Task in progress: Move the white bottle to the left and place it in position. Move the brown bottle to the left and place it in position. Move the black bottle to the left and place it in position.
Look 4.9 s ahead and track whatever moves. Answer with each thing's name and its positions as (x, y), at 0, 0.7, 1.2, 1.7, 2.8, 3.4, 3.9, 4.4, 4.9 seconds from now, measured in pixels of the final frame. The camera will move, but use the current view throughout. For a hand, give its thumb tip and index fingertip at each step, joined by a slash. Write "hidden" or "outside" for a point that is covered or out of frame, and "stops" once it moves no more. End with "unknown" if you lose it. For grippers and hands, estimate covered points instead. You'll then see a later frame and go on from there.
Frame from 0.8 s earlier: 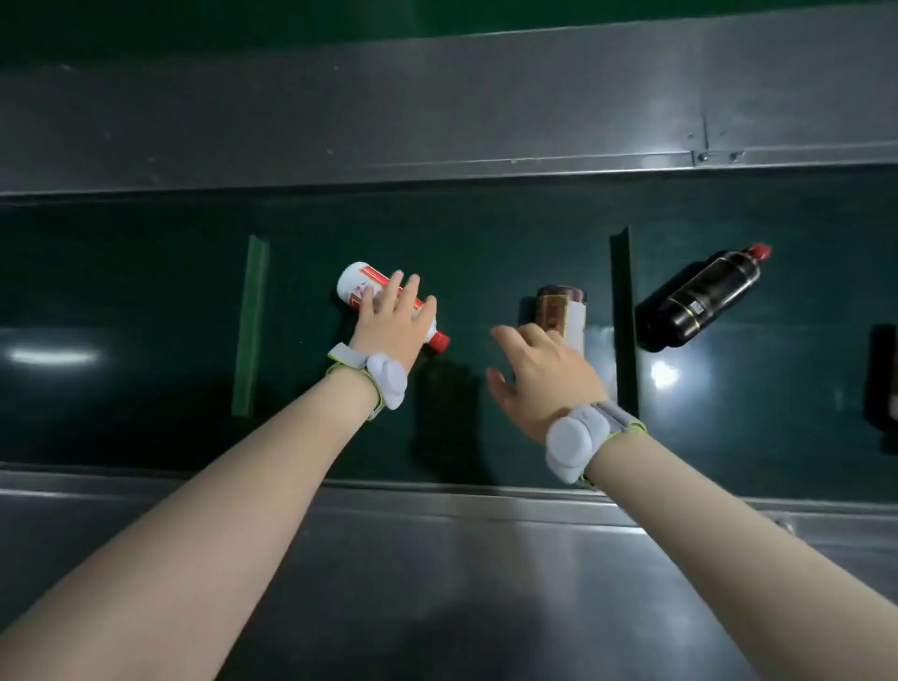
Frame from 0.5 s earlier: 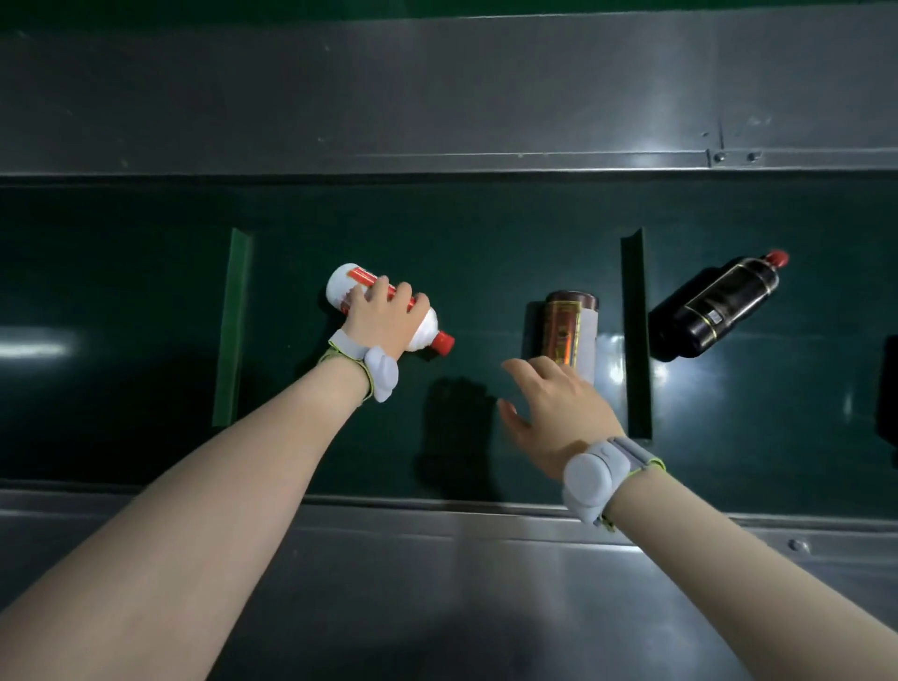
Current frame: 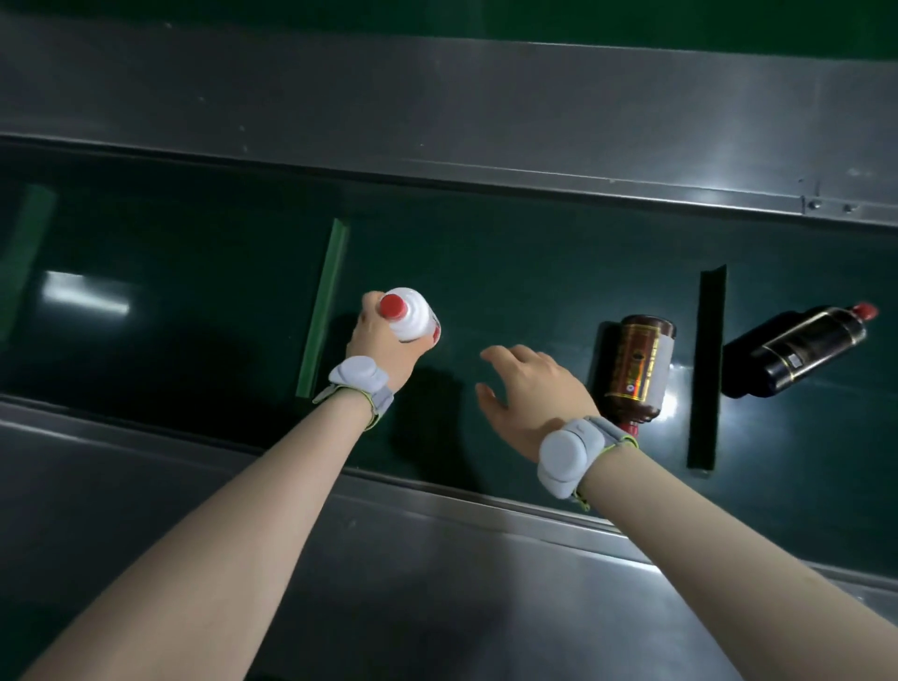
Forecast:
brown bottle with red cap: (640, 369) (640, 369) (640, 369) (652, 371) (641, 337) (633, 337) stops
black bottle with red cap: (808, 347) (808, 347) (808, 347) (808, 347) (808, 347) (816, 352) (826, 352) (891, 363) outside
left hand: (436, 329)/(396, 302) (448, 338)/(385, 338) (570, 358)/(557, 317) (596, 387)/(615, 328) (629, 371)/(623, 315) (670, 413)/(648, 427) (819, 353)/(783, 346) (864, 410)/(866, 346) (892, 433)/(874, 371)
right hand: (480, 380)/(489, 353) (505, 365)/(512, 339) (612, 352)/(610, 322) (678, 411)/(670, 332) (640, 361)/(668, 318) (837, 343)/(873, 354) (826, 328)/(818, 349) (885, 400)/outside (885, 418)/outside

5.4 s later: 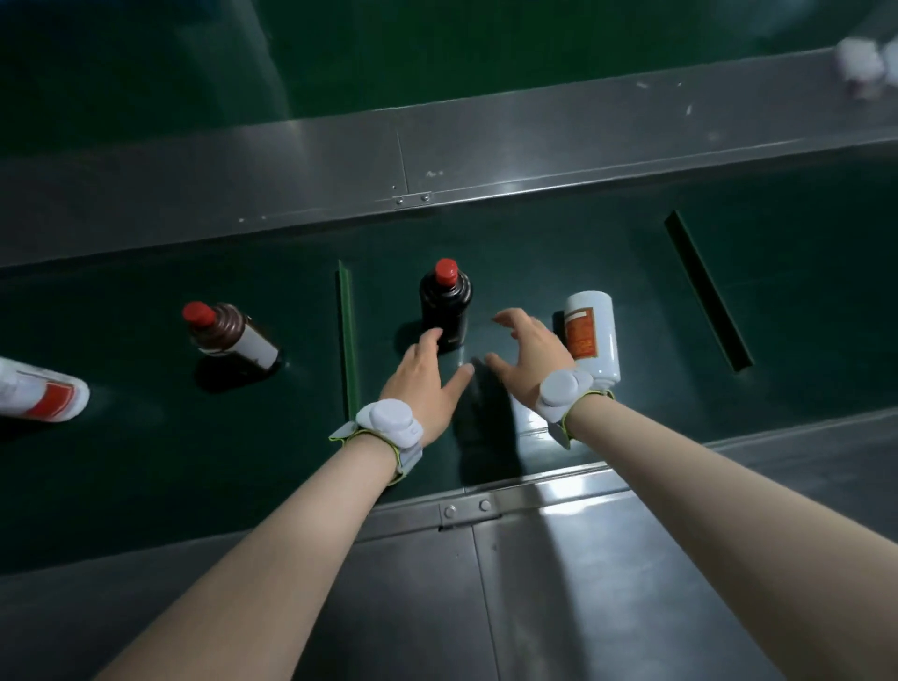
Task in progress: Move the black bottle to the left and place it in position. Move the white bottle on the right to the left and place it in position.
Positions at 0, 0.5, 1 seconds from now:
white bottle with orange label: (592, 340) (580, 346) (610, 282)
left hand: (468, 363)/(437, 326) (514, 366)/(486, 339) (575, 305)/(576, 275)
right hand: (487, 357)/(497, 324) (585, 353)/(554, 329) (618, 308)/(623, 263)

